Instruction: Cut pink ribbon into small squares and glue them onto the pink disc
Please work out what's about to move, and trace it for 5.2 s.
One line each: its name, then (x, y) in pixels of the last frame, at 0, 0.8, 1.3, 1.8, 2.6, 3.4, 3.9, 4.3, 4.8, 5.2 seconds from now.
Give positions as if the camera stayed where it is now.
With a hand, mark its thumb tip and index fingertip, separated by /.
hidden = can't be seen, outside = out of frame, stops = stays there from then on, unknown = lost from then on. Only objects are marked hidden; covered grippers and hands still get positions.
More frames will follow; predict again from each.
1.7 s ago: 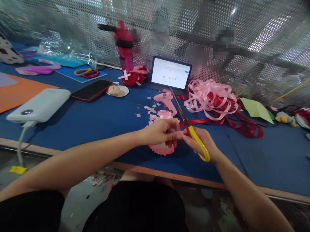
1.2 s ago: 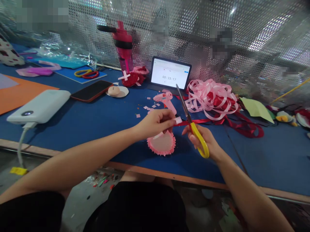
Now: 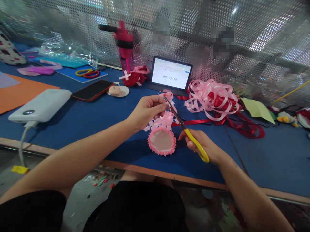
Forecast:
yellow and red handled scissors: (188, 133) (188, 134) (191, 130) (194, 128) (188, 133) (187, 132) (191, 127) (190, 127) (188, 131) (188, 132)
short pink ribbon strip: (166, 101) (165, 103) (180, 132) (182, 131) (166, 100) (165, 101) (172, 112) (168, 99) (165, 95) (168, 99)
left hand: (170, 106)/(166, 109) (169, 107)/(165, 110) (182, 132)/(179, 131) (179, 131)/(176, 134) (168, 104)/(165, 108) (167, 104)/(165, 108) (174, 110)/(171, 114) (168, 101)/(170, 108) (164, 98)/(166, 104) (169, 101)/(166, 107)
right hand: (186, 141)/(181, 141) (181, 139)/(186, 144) (180, 138)/(182, 139) (184, 138)/(184, 137) (186, 143)/(179, 140) (183, 138)/(183, 143) (190, 134)/(183, 139) (187, 135)/(183, 139) (185, 140)/(180, 138) (185, 141)/(180, 138)

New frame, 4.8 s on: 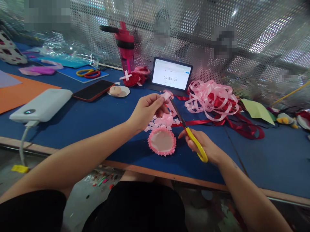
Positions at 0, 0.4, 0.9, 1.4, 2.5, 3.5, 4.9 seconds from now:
yellow and red handled scissors: (188, 131) (188, 133) (188, 134) (188, 133) (214, 118) hidden (236, 140)
short pink ribbon strip: (166, 96) (168, 100) (167, 103) (166, 103) hidden hidden hidden
left hand: (165, 98)/(167, 104) (169, 102)/(166, 107) (170, 105)/(167, 111) (170, 105)/(168, 111) (156, 101)/(158, 102) (151, 122)/(156, 117) (142, 105)/(145, 107)
right hand: (185, 141)/(180, 139) (185, 142)/(180, 139) (184, 141)/(183, 143) (182, 137)/(184, 144) (197, 122)/(188, 131) unknown

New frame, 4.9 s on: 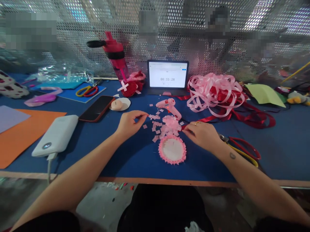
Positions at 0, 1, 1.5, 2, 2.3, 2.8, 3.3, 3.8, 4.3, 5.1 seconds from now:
pink glue gun: (169, 106) (169, 106) (169, 106) (169, 104) (198, 87) (238, 90) outside outside outside (217, 111)
dark red ribbon: (201, 121) (201, 121) (201, 121) (201, 121) (201, 121) (201, 128) (209, 108) (202, 105) (238, 122) (238, 122)
pile of pink ribbon squares: (166, 126) (167, 121) (158, 120) (157, 119) (158, 121) (159, 124) stops
left hand: (146, 116)/(149, 116) (170, 139)/(178, 131) (175, 137)/(181, 130) (165, 136)/(171, 128) (164, 127)/(166, 127) (179, 129)/(180, 126) (188, 93)/(188, 96) (192, 92)/(195, 89) (181, 127)/(182, 127) (168, 138)/(167, 137)
right hand: (184, 130)/(187, 132) (196, 131)/(200, 132) (183, 119)/(184, 114) (170, 109)/(173, 110) (194, 98)/(194, 102) (220, 99)/(218, 104) (270, 92)/(263, 98) (287, 90)/(279, 95) (268, 91)/(254, 98) (207, 118)/(202, 118)

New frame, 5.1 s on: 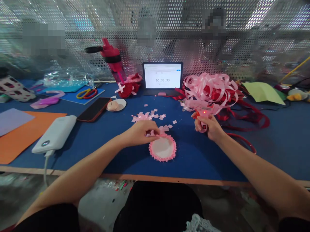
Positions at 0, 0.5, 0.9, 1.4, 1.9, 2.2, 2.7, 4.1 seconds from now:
pink frilled disc: (162, 148) (161, 147) (160, 148) (157, 148) (124, 135) stops
left hand: (159, 136)/(159, 136) (159, 140)/(159, 140) (156, 136)/(157, 134) (152, 135)/(153, 134) (121, 127)/(120, 125) (124, 128)/(124, 128) (123, 130)/(124, 132) (122, 128)/(123, 131)

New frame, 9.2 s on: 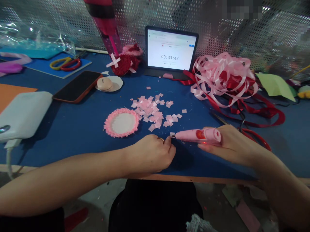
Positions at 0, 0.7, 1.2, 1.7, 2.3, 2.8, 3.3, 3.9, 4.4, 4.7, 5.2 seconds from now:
pink glue gun: hidden (200, 134) (199, 134) (199, 134) (205, 130) (209, 127) stops
small pink ribbon square: (172, 134) (172, 134) (172, 135) (172, 134) (172, 135) (173, 134) (172, 135) (172, 135) (178, 139) (179, 140) (181, 139)
left hand: (168, 153)/(168, 148) (167, 152)/(168, 148) (167, 152)/(169, 148) (166, 153)/(168, 149) (167, 153)/(167, 149) (168, 153)/(169, 148) (167, 153)/(169, 147) (168, 152)/(168, 149) (171, 137)/(174, 137) (174, 141)/(174, 142) (175, 143)/(179, 144)

